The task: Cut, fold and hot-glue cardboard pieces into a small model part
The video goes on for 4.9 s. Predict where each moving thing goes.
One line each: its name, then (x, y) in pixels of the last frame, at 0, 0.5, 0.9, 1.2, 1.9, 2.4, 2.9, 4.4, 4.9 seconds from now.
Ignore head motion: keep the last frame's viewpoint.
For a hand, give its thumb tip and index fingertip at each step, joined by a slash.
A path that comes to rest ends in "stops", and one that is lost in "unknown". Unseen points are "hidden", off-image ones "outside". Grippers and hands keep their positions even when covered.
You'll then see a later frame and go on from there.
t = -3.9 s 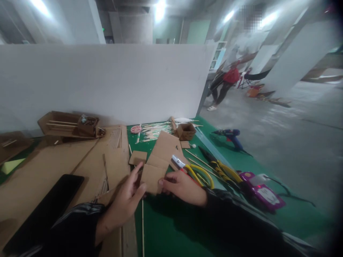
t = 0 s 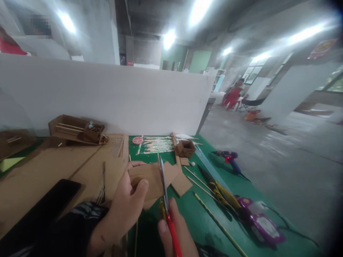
trimmed rectangular cardboard panel: (147, 181) (145, 179) (145, 180) (145, 179) (147, 182) (145, 177) (127, 197) (115, 175) (115, 175)
rectangular cardboard panel: (168, 176) (168, 176) (168, 176) (168, 176) (168, 176) (168, 176) (168, 176) (168, 176) (150, 190)
scissors with red and yellow handles: hidden (166, 213) (167, 213) (166, 213) (166, 212) (174, 206) (197, 193) (195, 212) (195, 212)
left hand: (144, 177)/(143, 164) (142, 176)/(140, 164) (142, 176)/(139, 164) (142, 175)/(139, 163) (143, 178)/(141, 166) (145, 175)/(143, 157) (136, 200)/(140, 189) (146, 206)/(143, 188) (144, 206)/(143, 190)

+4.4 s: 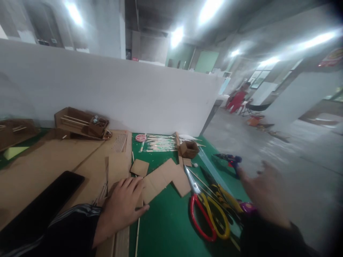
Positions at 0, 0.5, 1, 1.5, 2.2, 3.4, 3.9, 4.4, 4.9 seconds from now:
trimmed rectangular cardboard panel: (118, 171) (118, 171) (116, 173) (111, 170) (95, 157) (135, 210) (136, 210) (136, 206) (129, 193)
rectangular cardboard panel: (158, 181) (157, 190) (193, 166) (178, 172) (179, 176) (167, 203) (166, 203) (161, 202) (142, 193)
left hand: (149, 204)/(146, 186) (147, 204)/(147, 187) (118, 171)/(117, 161) (108, 169)/(113, 159) (104, 146)/(99, 146) (136, 186)/(136, 192) (137, 187)/(136, 191) (139, 189)/(139, 189) (151, 210)/(151, 190)

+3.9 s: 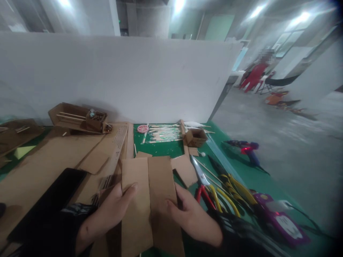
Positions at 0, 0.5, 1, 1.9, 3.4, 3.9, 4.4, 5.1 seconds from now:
trimmed rectangular cardboard panel: (136, 206) (137, 202) (126, 192) (150, 188) (184, 222) (190, 218) (194, 219) (189, 220)
rectangular cardboard panel: (165, 205) (159, 202) (138, 193) (150, 191) (183, 227) (189, 228) (191, 226) (188, 223)
left hand: (136, 184)/(137, 186) (139, 186)/(140, 185) (149, 212)/(152, 186) (130, 189)/(132, 173) (165, 216)/(164, 208) (162, 211)/(158, 204) (159, 210)/(155, 203) (158, 208)/(158, 202)
right hand: (162, 201)/(152, 183) (159, 211)/(148, 197) (149, 240)/(147, 186) (176, 200)/(175, 202) (204, 243)/(202, 244) (213, 238)/(213, 238) (217, 238)/(217, 236) (210, 237)/(209, 234)

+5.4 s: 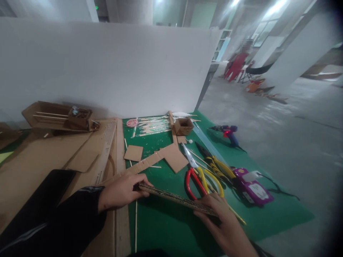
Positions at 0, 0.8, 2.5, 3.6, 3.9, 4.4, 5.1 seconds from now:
trimmed rectangular cardboard panel: (178, 198) (175, 196) (176, 196) (175, 197) (146, 187) (175, 197) (172, 195)
rectangular cardboard panel: (177, 201) (175, 200) (176, 201) (175, 202) (146, 190) (184, 207) (182, 202)
yellow patterned pencil: (229, 206) (229, 206) (226, 205) (175, 212) (153, 215) (146, 226) (159, 225)
left hand: (149, 194)/(150, 189) (152, 197)/(156, 188) (150, 198)/(155, 189) (150, 198)/(156, 190) (150, 199)/(156, 194) stops
right hand: (197, 211)/(198, 209) (195, 209)/(197, 206) (210, 214)/(206, 199) unknown

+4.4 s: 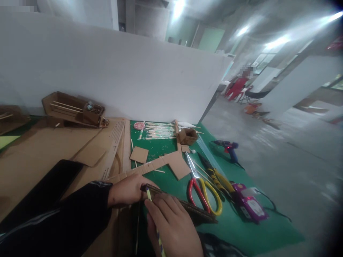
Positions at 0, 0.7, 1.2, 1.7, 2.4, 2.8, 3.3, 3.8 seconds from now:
trimmed rectangular cardboard panel: (181, 202) (178, 200) (176, 199) (177, 200) (179, 201) (179, 201) (180, 188) (155, 174)
rectangular cardboard panel: (189, 213) (186, 207) (174, 204) (173, 204) (177, 206) (177, 205) (175, 203) (148, 200)
yellow patterned pencil: (156, 225) (168, 225) (182, 227) (193, 232) (204, 226) (211, 223) (218, 220) (192, 210)
left hand: (152, 199)/(161, 200) (154, 199)/(161, 198) (157, 201)/(163, 198) (156, 201)/(161, 196) (157, 200)/(161, 194) (157, 200)/(161, 194) (151, 190)/(156, 169) (145, 157)/(147, 153)
right hand: (153, 212)/(144, 201) (164, 217)/(151, 208) (184, 223)/(166, 216) (201, 230)/(181, 226) (212, 247)/(197, 228) unknown

